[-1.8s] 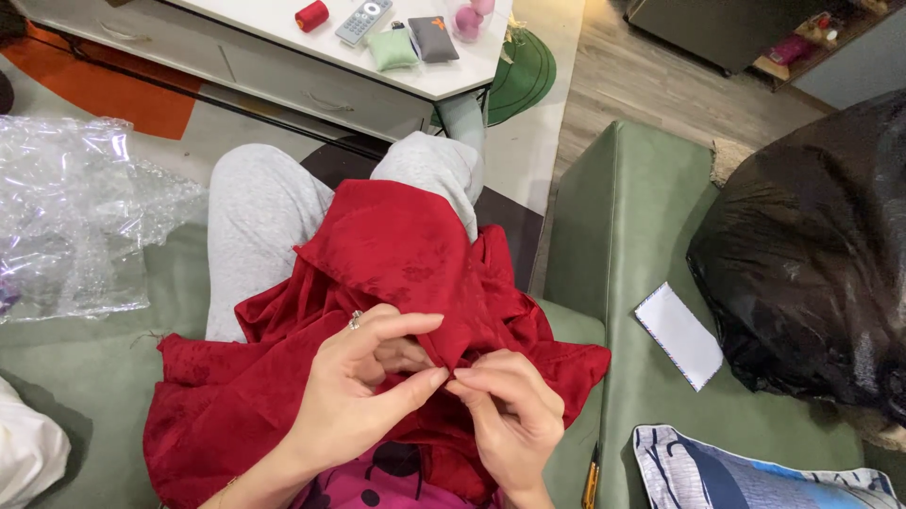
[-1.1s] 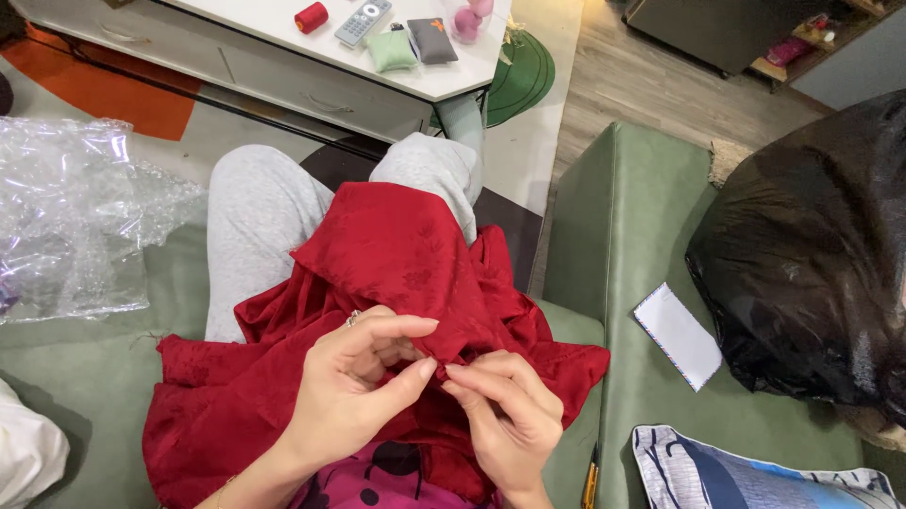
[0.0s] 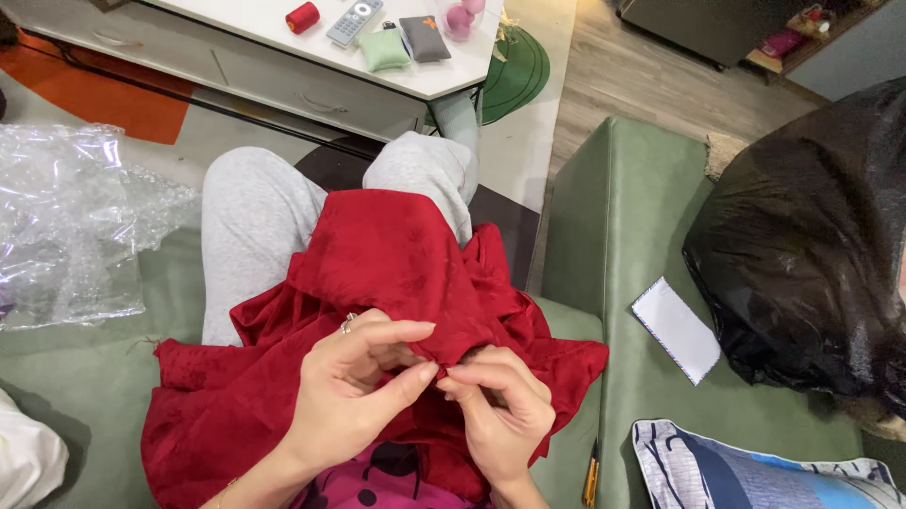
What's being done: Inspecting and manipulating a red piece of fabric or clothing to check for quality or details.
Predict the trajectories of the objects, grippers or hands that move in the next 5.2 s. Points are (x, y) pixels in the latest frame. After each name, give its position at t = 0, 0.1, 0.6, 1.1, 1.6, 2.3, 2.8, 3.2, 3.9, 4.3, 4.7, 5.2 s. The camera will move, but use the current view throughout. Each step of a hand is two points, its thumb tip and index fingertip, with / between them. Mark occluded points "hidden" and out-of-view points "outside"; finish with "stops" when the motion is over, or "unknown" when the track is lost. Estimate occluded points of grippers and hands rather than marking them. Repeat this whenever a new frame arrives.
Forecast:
red satin garment: (394, 320) (393, 319) (388, 318) (379, 327) (386, 336) (381, 338) (387, 337) (387, 333) (378, 337) (402, 331) (403, 325) (390, 324)
sewing needle with red thread: hidden hidden hidden (439, 317) (465, 319) (612, 312) (819, 231) hidden hidden hidden hidden hidden
left hand: (432, 372)/(430, 330) (433, 374)/(433, 324) (437, 350)/(450, 314) (452, 352)/(464, 326) (436, 343)/(463, 308) (475, 383)/(463, 352) (409, 325)/(459, 371) (456, 380)/(459, 374) (459, 353)/(473, 377) (398, 159)/(432, 183) (344, 166)/(321, 141) (429, 333)/(437, 297)
right hand: (444, 370)/(451, 374) (447, 373)/(451, 375) (456, 346)/(452, 337) (457, 350)/(457, 343) (478, 331)/(475, 323) (610, 311)/(609, 319) (791, 226)/(774, 248) (802, 206)/(793, 220) (468, 401)/(467, 436) (604, 402)/(601, 406) (519, 383)/(519, 391) (499, 394)/(494, 397)

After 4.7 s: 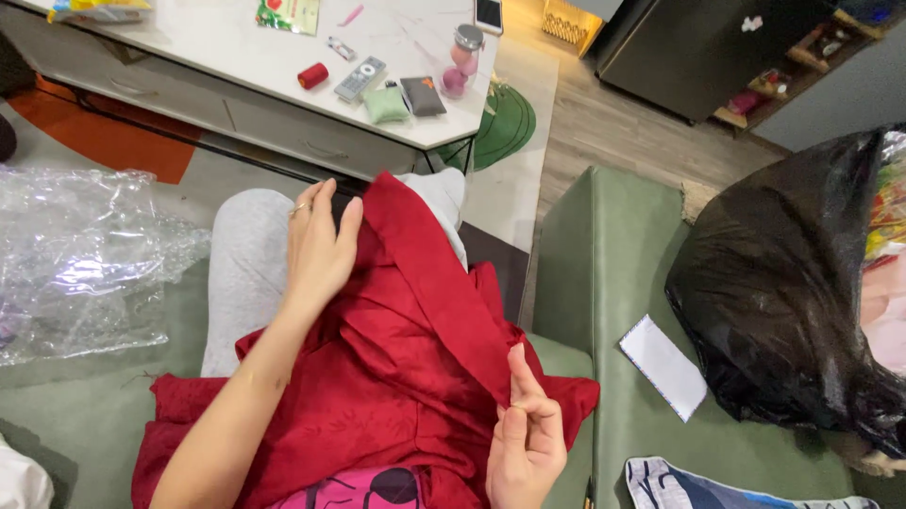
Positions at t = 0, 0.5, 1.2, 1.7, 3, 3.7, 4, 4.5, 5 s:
red satin garment: (403, 353) (392, 352) stops
left hand: (353, 206)/(331, 183) (428, 360)/(436, 327) (427, 378)/(423, 341) (427, 386)/(429, 345) (427, 391)/(429, 350) (429, 398)/(428, 347) (429, 399)/(420, 342) (415, 377)/(413, 344) (418, 388)/(410, 341)
right hand: (513, 409)/(513, 418) (494, 420)/(490, 423) (451, 386)/(448, 372) (446, 391)/(443, 379) (443, 394)/(443, 384) (441, 390)/(442, 390) (432, 398)/(448, 393) (435, 393)/(439, 382) (437, 388)/(437, 384)

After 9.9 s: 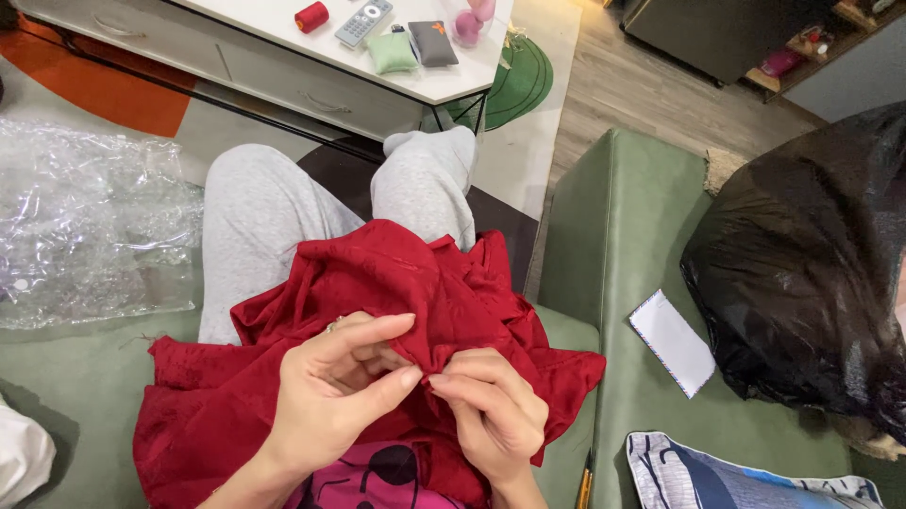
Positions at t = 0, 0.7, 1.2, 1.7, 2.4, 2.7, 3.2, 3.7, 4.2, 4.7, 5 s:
sewing needle with red thread: hidden hidden hidden hidden hidden hidden (579, 323) (669, 327) (761, 331) hidden hidden
left hand: (416, 380)/(408, 321) (418, 377)/(412, 320) (414, 373)/(411, 327) (424, 386)/(433, 333) (450, 380)/(461, 347) (444, 378)/(468, 356) (450, 386)/(457, 335) (470, 396)/(452, 397) (464, 386)/(445, 397) (455, 375)/(425, 394) (449, 370)/(430, 389)
right hand: (440, 379)/(437, 380) (444, 373)/(438, 378) (440, 377)/(439, 376) (445, 383)/(445, 382) (448, 357)/(458, 359) (472, 356)/(477, 335) (607, 310)/(595, 334) (596, 335)/(582, 345) (735, 326)/(722, 333) (727, 319)/(725, 327) (739, 324)/(745, 334)

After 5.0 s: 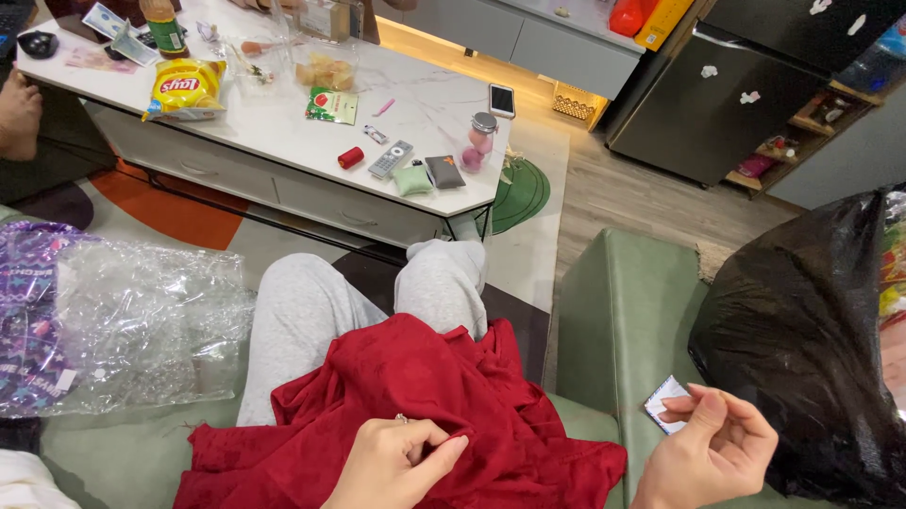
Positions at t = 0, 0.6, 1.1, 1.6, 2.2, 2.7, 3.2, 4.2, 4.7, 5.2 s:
red satin garment: (411, 404) (409, 406) (436, 417) (415, 418) (411, 418) (407, 412) stops
left hand: (462, 444)/(446, 464) (469, 430)/(485, 416) (459, 333)/(456, 337) (411, 311)/(383, 297) (430, 402)/(428, 372) (434, 418)/(435, 386) (435, 425)/(436, 388) (436, 435)/(434, 391) (440, 443)/(437, 389) (429, 429)/(428, 391)
right hand: (719, 393)/(725, 401) (489, 490)/(482, 482) (550, 476)/(550, 496) (484, 405)/(472, 411) (456, 405)/(454, 393) (453, 430)/(450, 409) (454, 433)/(447, 418) (445, 441)/(448, 432) (445, 440)/(457, 440) (446, 438)/(447, 427)

